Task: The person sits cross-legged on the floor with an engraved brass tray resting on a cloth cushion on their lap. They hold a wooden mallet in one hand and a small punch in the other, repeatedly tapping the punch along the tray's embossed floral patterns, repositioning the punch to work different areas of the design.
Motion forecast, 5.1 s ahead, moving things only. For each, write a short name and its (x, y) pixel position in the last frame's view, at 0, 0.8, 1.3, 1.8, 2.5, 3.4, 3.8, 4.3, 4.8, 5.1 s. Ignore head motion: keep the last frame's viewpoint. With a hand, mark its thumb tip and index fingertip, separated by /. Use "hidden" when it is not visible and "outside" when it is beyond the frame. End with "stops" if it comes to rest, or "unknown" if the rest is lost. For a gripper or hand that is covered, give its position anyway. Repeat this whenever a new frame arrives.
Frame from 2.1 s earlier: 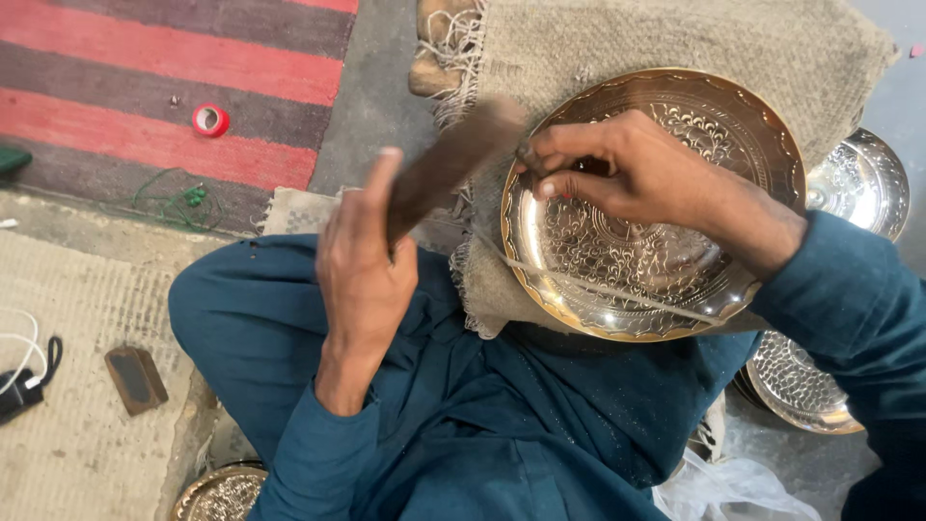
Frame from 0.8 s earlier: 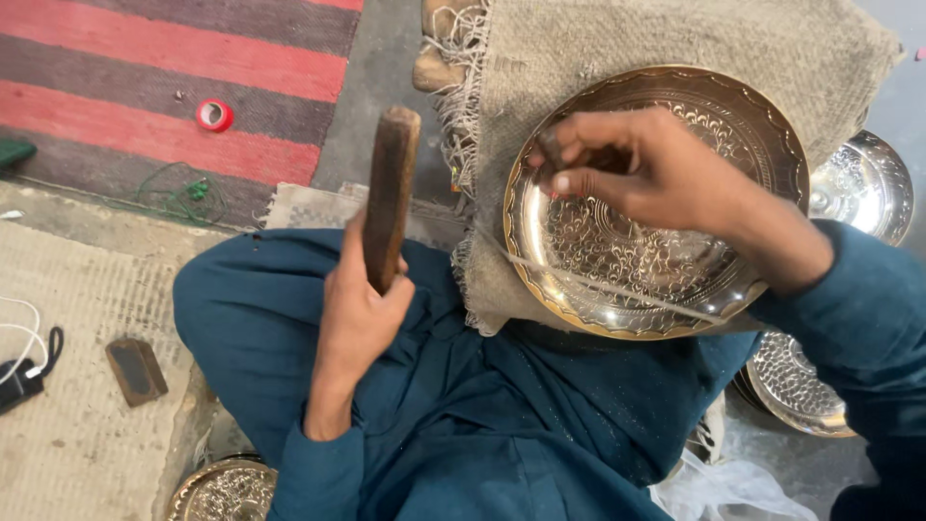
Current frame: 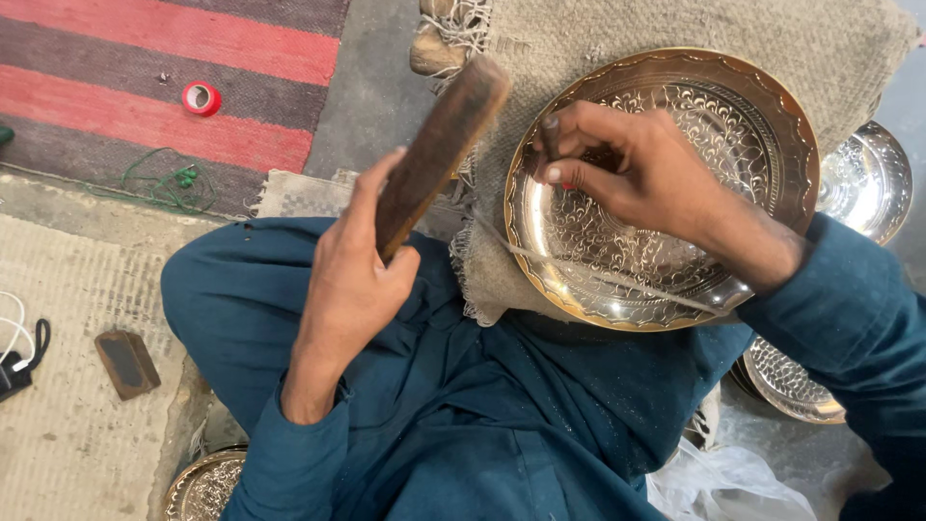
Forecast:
dark wooden mallet stick: (427, 171) (398, 160) (412, 155) (416, 165) (399, 143) (418, 162) (419, 164) (422, 223) (381, 163) (432, 192)
small metal punch: (553, 142) (542, 138) (540, 144) (538, 146) (537, 144) (535, 146) (534, 145) (539, 163) stops
left hand: (404, 248)/(392, 151) (380, 229)/(365, 137) (384, 225)/(377, 122) (366, 203)/(384, 120) (384, 207)/(370, 122) (372, 206)/(385, 128) (371, 218)/(385, 137) (426, 286)/(405, 207) (404, 244)/(363, 161) (389, 236)/(402, 156)
right hand: (558, 173)/(551, 155) (546, 171)/(536, 156) (545, 178)/(538, 152) (545, 177)/(535, 154) (542, 177)/(532, 151) (546, 180)/(535, 163) (544, 179)/(528, 163) (551, 191)/(534, 168) (547, 194)/(537, 172) (551, 194)/(544, 182)

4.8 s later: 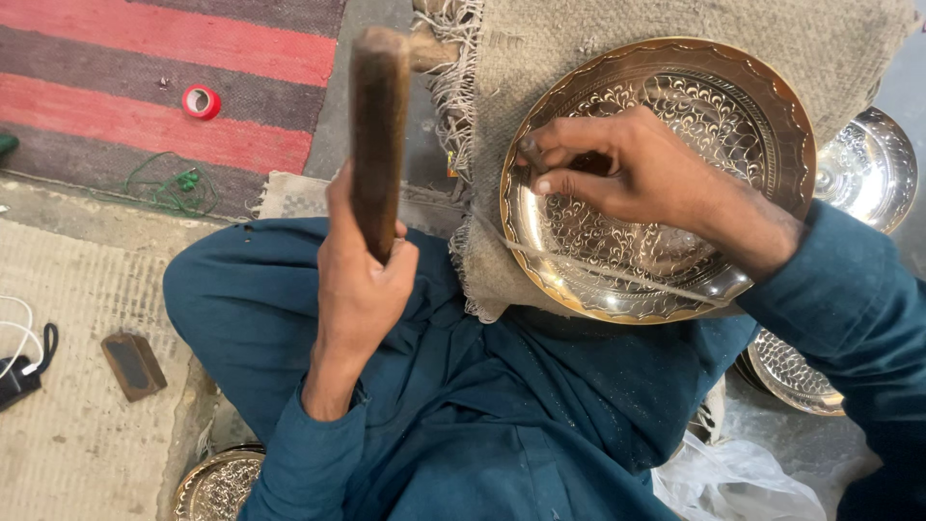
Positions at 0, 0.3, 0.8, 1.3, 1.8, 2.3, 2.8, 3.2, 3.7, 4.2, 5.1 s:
dark wooden mallet stick: (376, 162) (428, 190) (397, 169) (425, 184) (382, 172) (421, 179) (413, 178) (415, 176) (384, 205) (395, 406) (420, 422)
small metal punch: (531, 156) (533, 161) (533, 158) (534, 163) (533, 161) (532, 162) (533, 149) (522, 161) (553, 115) (685, 61) (717, 320)
left hand: (401, 242)/(358, 161) (387, 235)/(396, 154) (395, 227)/(359, 148) (380, 226)/(388, 155) (392, 220)/(355, 141) (379, 212)/(389, 142) (398, 231)/(387, 144) (376, 226)/(373, 148) (370, 253)/(356, 177) (378, 454)/(382, 393) (524, 122)/(526, 101)
right hand: (543, 189)/(533, 167) (547, 190)/(540, 177) (547, 190)/(534, 167) (550, 192)/(538, 181) (547, 192)/(524, 165) (544, 197)/(520, 174) (540, 186)/(524, 163) (541, 189)/(522, 176) (560, 143)/(547, 133) (677, 62)/(684, 58) (699, 335)/(686, 310)

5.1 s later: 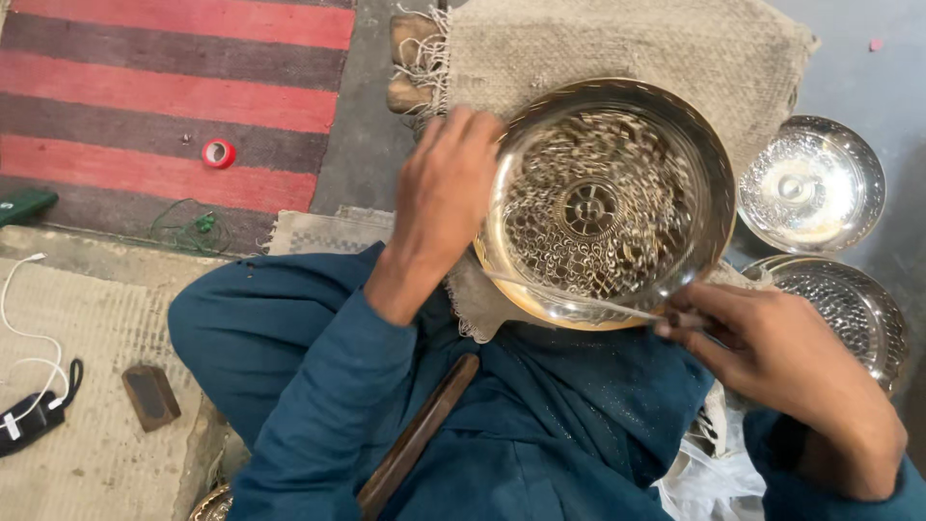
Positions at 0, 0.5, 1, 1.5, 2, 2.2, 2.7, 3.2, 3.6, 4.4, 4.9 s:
dark wooden mallet stick: (415, 439) (415, 439) (413, 409) (370, 299) (402, 216) (406, 201) (397, 186) (405, 194) (405, 189) (404, 196) (387, 192)
small metal punch: (692, 321) (748, 231) (542, 146) (515, 165) (514, 171) (512, 170) (512, 170) (512, 175) (510, 172) (509, 175) (521, 166)
engraved brass tray: (603, 204) (601, 184) stops
left hand: (495, 151)/(495, 132) (428, 289)/(429, 277) (407, 433)/(395, 409) (399, 353)/(377, 307) (395, 274)/(376, 211) (393, 260)/(377, 186) (390, 241)/(376, 158) (375, 237)/(375, 159) (381, 234)/(373, 152) (373, 233)/(370, 157) (384, 251)/(369, 172)
right hand: (676, 337)/(663, 314) (755, 247)/(747, 231) (548, 172)/(540, 158) (523, 193)/(514, 171) (523, 199)/(515, 182) (523, 197)/(517, 180) (523, 198)/(517, 179) (523, 202)/(524, 187) (519, 201)/(514, 183) (521, 204)/(510, 183) (529, 199)/(526, 191)

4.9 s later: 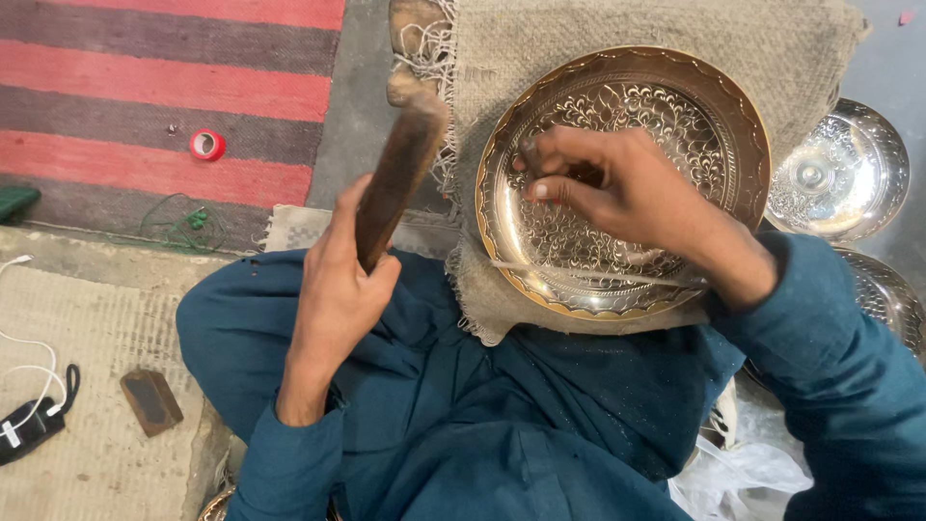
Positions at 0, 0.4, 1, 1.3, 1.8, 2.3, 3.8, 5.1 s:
dark wooden mallet stick: (389, 195) (405, 189) (383, 181) (391, 232) (388, 235) (405, 197) (372, 153) (399, 178)
small metal punch: (531, 159) (536, 170) (564, 139) (543, 137) (519, 144) stops
left hand: (386, 252)/(368, 169) (372, 227)/(389, 133) (356, 226)/(367, 135) (391, 291)/(373, 215) (398, 295)/(372, 225) (377, 251)/(371, 161) (377, 233)/(347, 133) (368, 220)/(362, 139)
right hand: (539, 195)/(536, 186) (537, 195)/(530, 183) (557, 171)/(558, 166) (549, 172)/(542, 159) (526, 179)/(516, 155) (525, 181)/(510, 167) (527, 176)/(514, 147) (526, 173)/(514, 156)

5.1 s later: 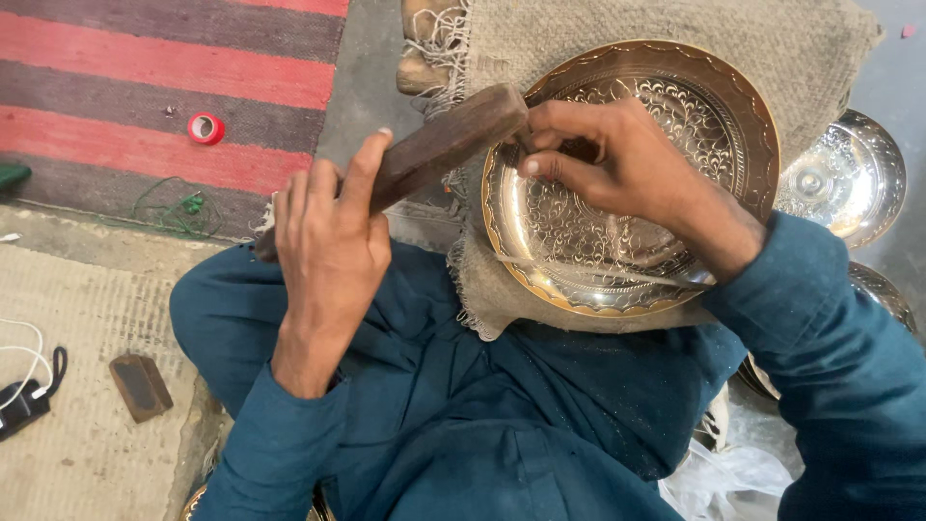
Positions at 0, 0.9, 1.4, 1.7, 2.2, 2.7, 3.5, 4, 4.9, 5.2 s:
dark wooden mallet stick: (405, 168) (394, 152) (404, 160) (401, 172) (399, 203) (402, 182) (395, 168) (397, 164) (387, 146) (396, 163)
left hand: (372, 209)/(370, 125) (381, 202)/(359, 123) (367, 207)/(369, 127) (361, 223)/(367, 142) (392, 265)/(373, 188) (364, 226)/(372, 139) (369, 234)/(359, 142) (361, 205)/(372, 109) (362, 208)/(361, 119) (360, 207)/(362, 120)

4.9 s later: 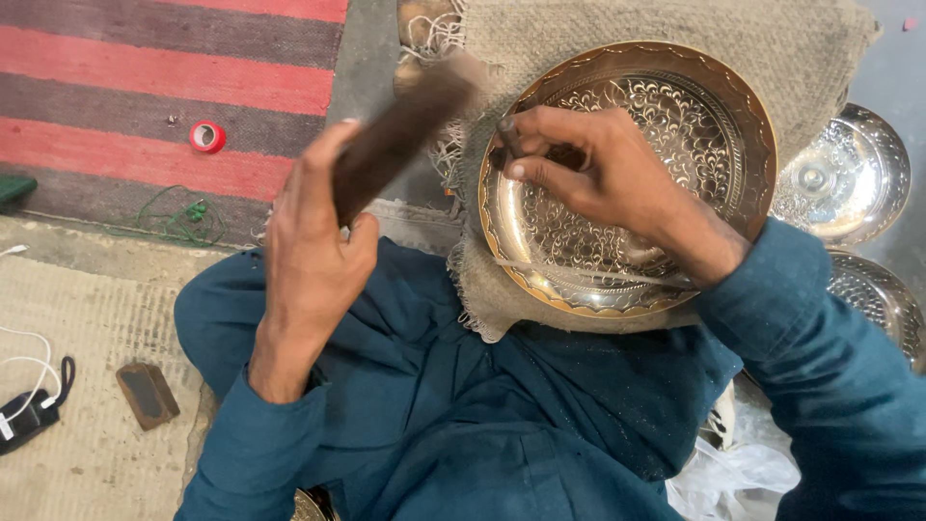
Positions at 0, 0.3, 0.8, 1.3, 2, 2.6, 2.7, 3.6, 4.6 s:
dark wooden mallet stick: (383, 152) (393, 168) (368, 150) (390, 171) (387, 220) (385, 174) (411, 189) (399, 183) (402, 185)
small metal punch: (511, 139) (510, 146) (509, 142) (508, 151) (519, 155) (520, 156) (519, 157) (516, 161) (516, 167)
left hand: (360, 213)/(357, 126) (358, 213)/(357, 127) (364, 211)/(342, 125) (356, 213)/(350, 126) (392, 283)/(369, 207) (376, 244)/(351, 154) (372, 242)/(371, 158) (368, 227)/(364, 147) (369, 222)/(366, 143)
right hand: (519, 170)/(510, 155) (516, 173)/(514, 163) (513, 171)/(502, 153) (515, 172)/(509, 167) (524, 193)/(510, 166) (526, 187)/(531, 178) (527, 188)/(524, 170) (526, 187)/(518, 174) (526, 191)/(514, 176)

